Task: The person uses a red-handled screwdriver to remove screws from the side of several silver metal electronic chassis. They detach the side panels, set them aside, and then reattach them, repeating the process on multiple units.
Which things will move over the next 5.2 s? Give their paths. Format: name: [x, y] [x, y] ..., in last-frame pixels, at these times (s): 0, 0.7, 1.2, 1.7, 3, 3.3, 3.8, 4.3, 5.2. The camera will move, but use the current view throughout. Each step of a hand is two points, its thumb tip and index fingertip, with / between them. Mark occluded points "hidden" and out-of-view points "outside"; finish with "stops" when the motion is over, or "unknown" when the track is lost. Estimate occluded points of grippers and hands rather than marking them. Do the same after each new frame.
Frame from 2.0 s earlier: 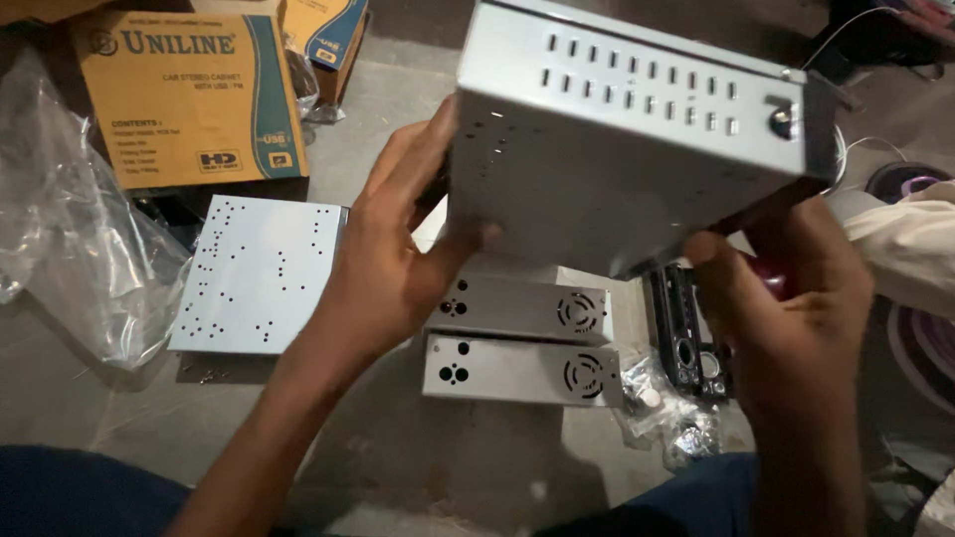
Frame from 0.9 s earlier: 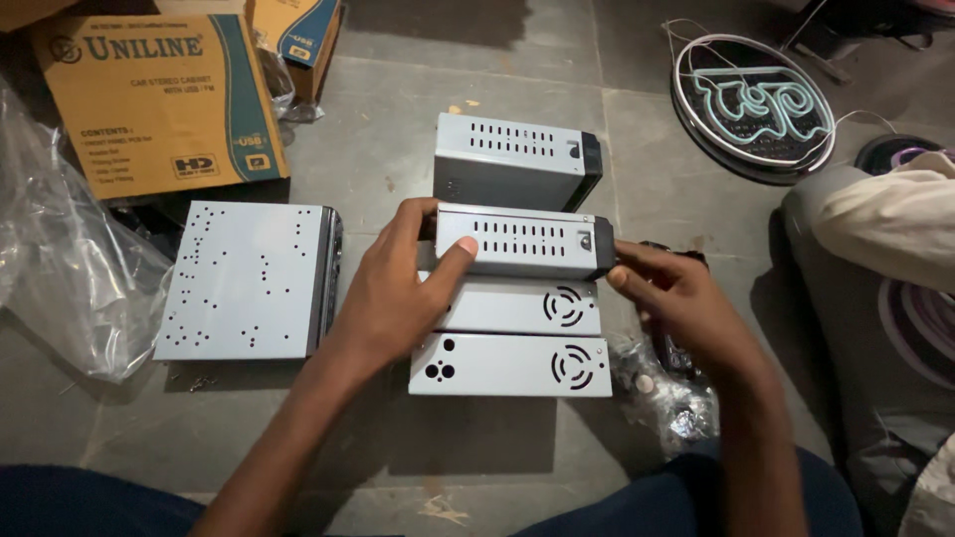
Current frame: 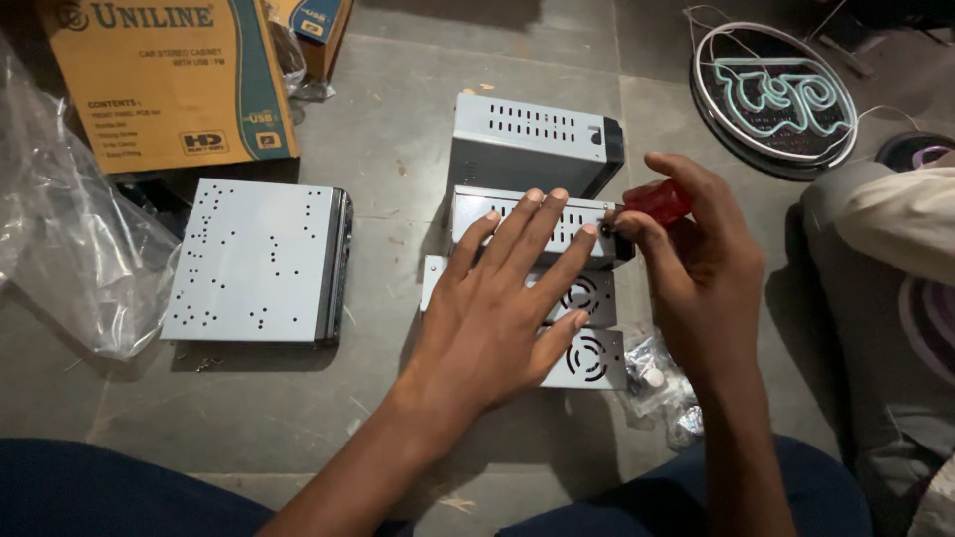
red-handled screwdriver: [654, 203] [649, 199] [649, 193] [648, 192] [637, 206] [633, 213] [639, 203] [645, 196] [641, 193]
right hand: [626, 217]/[651, 158] [619, 213]/[648, 153] [622, 199]/[647, 148] [627, 197]/[645, 150] [630, 200]/[628, 146] [631, 208]/[620, 157] [625, 214]/[626, 156] [634, 200]/[646, 149] [625, 203]/[620, 150]

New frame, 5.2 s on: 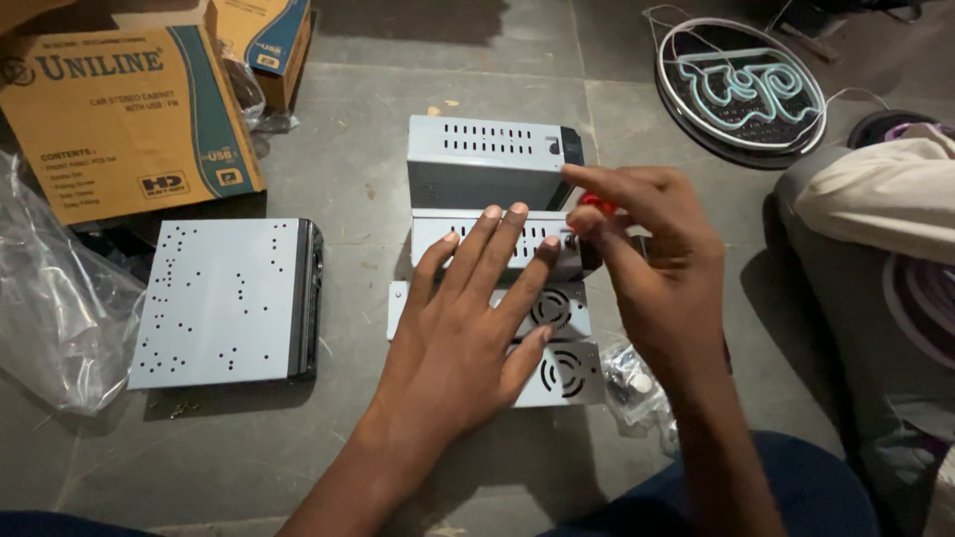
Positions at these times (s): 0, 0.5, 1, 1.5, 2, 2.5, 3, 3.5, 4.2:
red-handled screwdriver: [595, 209] [607, 203] [607, 208] [599, 209] [650, 186] [648, 185] [624, 178] [605, 183] [600, 181]
left hand: [545, 334]/[549, 244] [549, 331]/[552, 243] [566, 296]/[552, 226] [553, 258]/[560, 220] [578, 238]/[564, 222] [576, 239]/[559, 223] [567, 253]/[556, 228] stops
right hand: [581, 220]/[570, 168] [589, 213]/[598, 164] [591, 224]/[589, 169] [579, 230]/[585, 174] [629, 181]/[652, 144] [628, 179]/[650, 143] [599, 185]/[616, 138] [597, 195]/[592, 145] [597, 191]/[591, 139]

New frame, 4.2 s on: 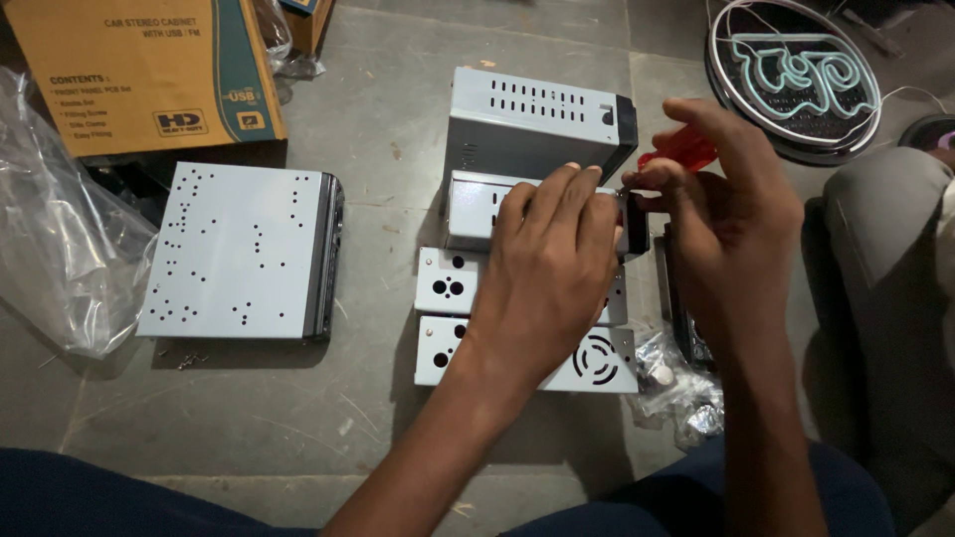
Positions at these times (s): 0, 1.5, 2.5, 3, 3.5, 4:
red-handled screwdriver: [673, 155] [644, 161] [647, 153] [647, 156] [648, 151] [665, 156]
left hand: [616, 234]/[606, 203] [608, 240]/[604, 197] [611, 227]/[600, 197] [592, 174]/[577, 176] [596, 179]/[604, 162] [587, 186]/[607, 167]
right hand: [666, 166]/[672, 107] [634, 157]/[621, 107] [646, 169]/[645, 105] [634, 169]/[642, 110] [650, 165]/[651, 105] [644, 169]/[648, 116]

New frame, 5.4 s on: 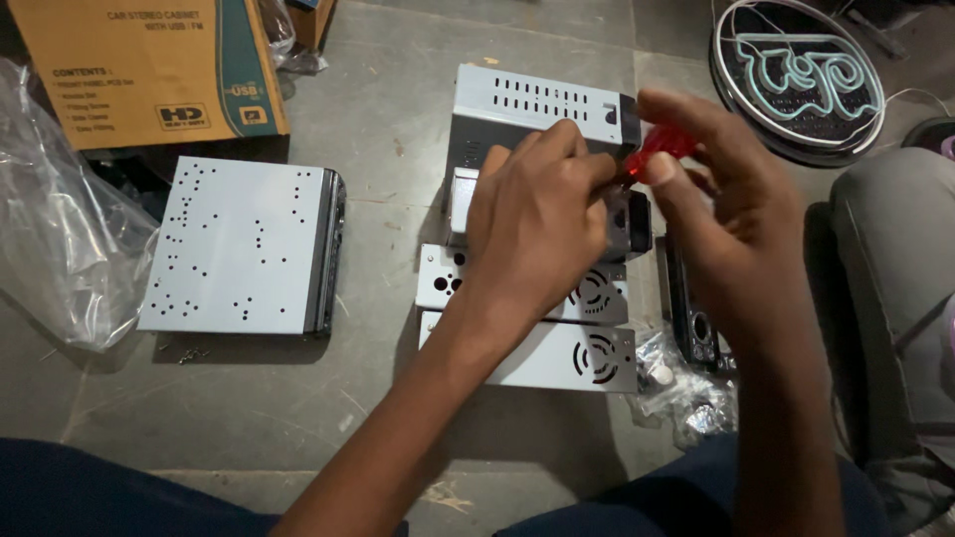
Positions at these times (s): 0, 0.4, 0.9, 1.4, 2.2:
red-handled screwdriver: [655, 152] [661, 157] [676, 159] [671, 158] [740, 151]
left hand: [587, 195]/[610, 169] [596, 202]/[616, 173] [608, 190]/[622, 174] [595, 201]/[621, 175] [594, 198]/[604, 205]
right hand: [646, 168]/[643, 111] [655, 153]/[661, 103] [653, 170]/[663, 128] [662, 176]/[669, 105] [734, 147]/[762, 89]

